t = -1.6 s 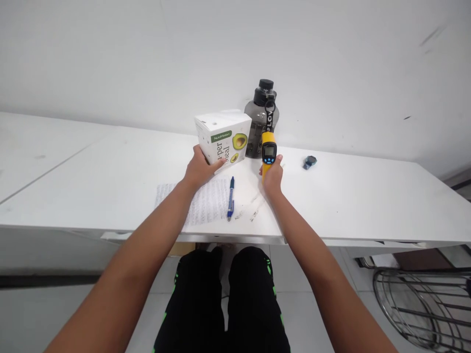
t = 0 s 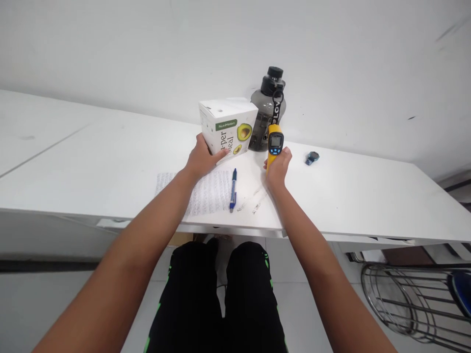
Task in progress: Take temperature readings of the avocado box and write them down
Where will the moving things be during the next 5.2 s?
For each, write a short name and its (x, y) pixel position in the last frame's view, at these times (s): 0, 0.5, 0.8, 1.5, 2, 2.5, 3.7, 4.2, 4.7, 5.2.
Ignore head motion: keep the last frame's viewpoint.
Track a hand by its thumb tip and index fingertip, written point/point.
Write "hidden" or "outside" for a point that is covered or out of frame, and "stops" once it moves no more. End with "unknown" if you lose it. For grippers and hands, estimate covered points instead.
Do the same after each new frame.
yellow infrared thermometer: (275, 144) (276, 143) (277, 143) (273, 155) (274, 163) stops
blue ballpoint pen: (233, 190) (233, 190) (233, 190) (233, 190) (233, 190) (254, 194) (253, 185) (252, 185) (252, 185) (257, 181)
right hand: (287, 145)/(280, 146) (290, 145)/(277, 147) (289, 146)/(275, 146) (275, 156)/(278, 160) (249, 174)/(236, 166) (234, 184)/(243, 183) (224, 186)/(243, 198) (224, 188)/(243, 198) (225, 187)/(246, 195) (229, 180)/(240, 194)

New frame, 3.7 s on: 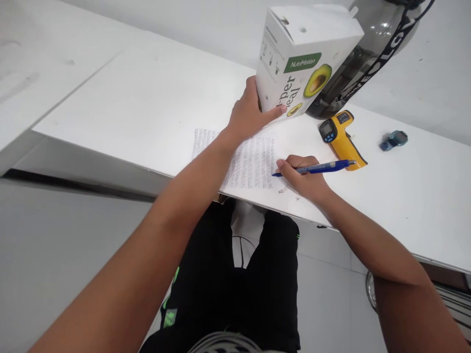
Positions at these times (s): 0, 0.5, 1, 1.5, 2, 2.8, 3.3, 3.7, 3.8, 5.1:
white avocado Super Meal box: (304, 64) (304, 63) (301, 67) (302, 67) (286, 70) (277, 71) (294, 87) (297, 88) (297, 90) (287, 84)
yellow infrared thermometer: (341, 140) (341, 140) (341, 140) (341, 140) (341, 140) (355, 131) (337, 118) (344, 115) (351, 115) hidden
blue ballpoint pen: (315, 169) (314, 169) (316, 169) (323, 165) (271, 165) stops
left hand: (281, 109)/(265, 84) (283, 109)/(267, 85) (282, 110)/(270, 85) (282, 111)/(267, 86) (272, 89)/(256, 80) (254, 66)/(262, 78) (271, 87)/(265, 84) (274, 92)/(266, 83) (274, 92)/(266, 83) (268, 86)/(263, 85)
right hand: (273, 160)/(291, 179) (272, 162)/(291, 179) (273, 161)/(296, 177) (279, 154)/(286, 173) (287, 157)/(280, 138) (332, 159)/(331, 147) (309, 151)/(316, 138) (310, 151)/(318, 141) (312, 151)/(321, 141) unknown

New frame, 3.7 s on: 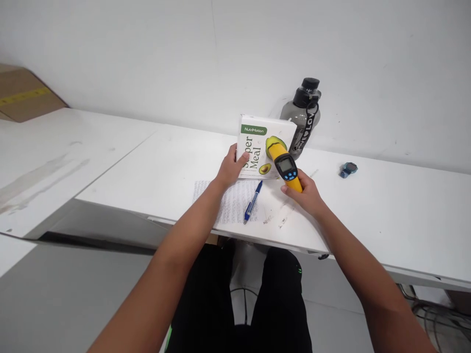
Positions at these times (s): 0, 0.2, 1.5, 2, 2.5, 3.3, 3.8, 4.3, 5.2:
white avocado Super Meal box: (264, 147) (265, 148) (258, 146) (258, 145) (258, 144) (262, 145) (261, 143) (257, 137) (258, 136)
yellow infrared thermometer: (286, 166) (288, 166) hidden (318, 154) (312, 163) (303, 177) stops
blue ballpoint pen: (253, 201) (253, 201) (253, 201) (253, 201) (253, 201) (253, 201) (277, 199) (285, 203) (284, 201)
left hand: (248, 152)/(244, 146) (249, 153)/(244, 146) (244, 149)/(243, 147) (244, 149)/(243, 148) (245, 149)/(243, 147) (247, 149)/(243, 149) (248, 149)/(240, 148) (252, 155)/(235, 140) (251, 155)/(235, 141)

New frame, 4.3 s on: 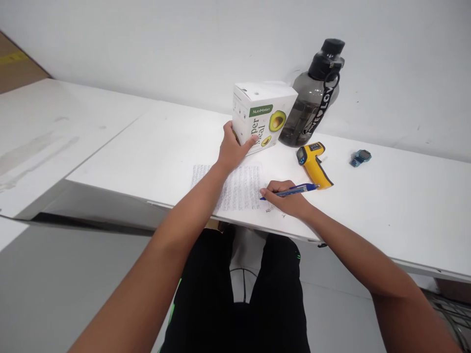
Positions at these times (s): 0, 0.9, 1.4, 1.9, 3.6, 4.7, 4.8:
yellow infrared thermometer: (313, 164) (313, 164) (313, 164) (313, 164) (312, 153) (293, 164) (297, 160)
blue ballpoint pen: (291, 191) (289, 189) (289, 190) (291, 190) (260, 193) stops
right hand: (256, 190)/(271, 200) (257, 191)/(270, 200) (257, 192)/(271, 201) (257, 190)/(273, 200) (299, 165)/(300, 157) (286, 176)/(287, 168) (289, 175)/(287, 165)

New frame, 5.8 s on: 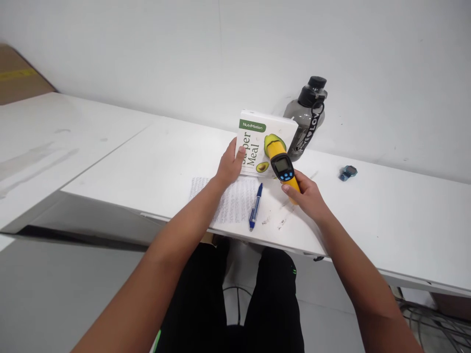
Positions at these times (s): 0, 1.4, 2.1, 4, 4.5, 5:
yellow infrared thermometer: (283, 167) (305, 160) (296, 173) (296, 179) stops
blue ballpoint pen: (256, 206) (256, 206) (256, 206) (256, 206) (256, 206) (286, 204)
right hand: (281, 185)/(278, 168) (293, 173)/(296, 157) (288, 182)/(297, 171) outside (268, 199)/(254, 196) (259, 196)/(260, 210)

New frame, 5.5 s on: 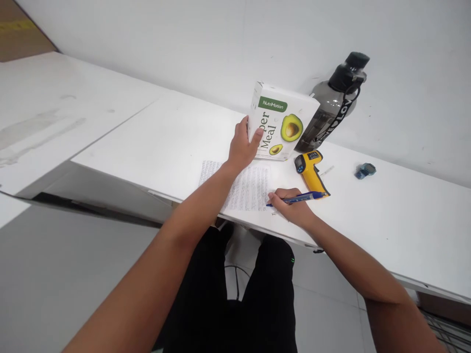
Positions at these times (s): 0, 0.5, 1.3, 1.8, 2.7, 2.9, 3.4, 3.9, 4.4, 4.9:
white avocado Super Meal box: (280, 122) (280, 122) (276, 126) (276, 127) (271, 128) (278, 130) (277, 132) (278, 127) (267, 123) (281, 136)
blue ballpoint pen: (296, 199) (296, 200) (293, 198) (294, 202) (299, 194) (281, 190) (259, 182) stops
left hand: (261, 129)/(251, 116) (260, 129)/(251, 116) (260, 133)/(248, 119) (258, 134)/(248, 120) (261, 132)/(247, 119) (265, 138)/(250, 119) (269, 144)/(251, 119) (269, 140)/(252, 122) (262, 130)/(251, 123) (271, 141)/(263, 128)
right hand: (264, 195)/(278, 209) (265, 195)/(282, 208) (266, 193)/(277, 207) (268, 194)/(281, 207) (282, 173)/(278, 177) (277, 179)/(273, 169) (309, 170)/(310, 161) (296, 178)/(303, 171) (302, 185)/(294, 172) (305, 184)/(300, 168)

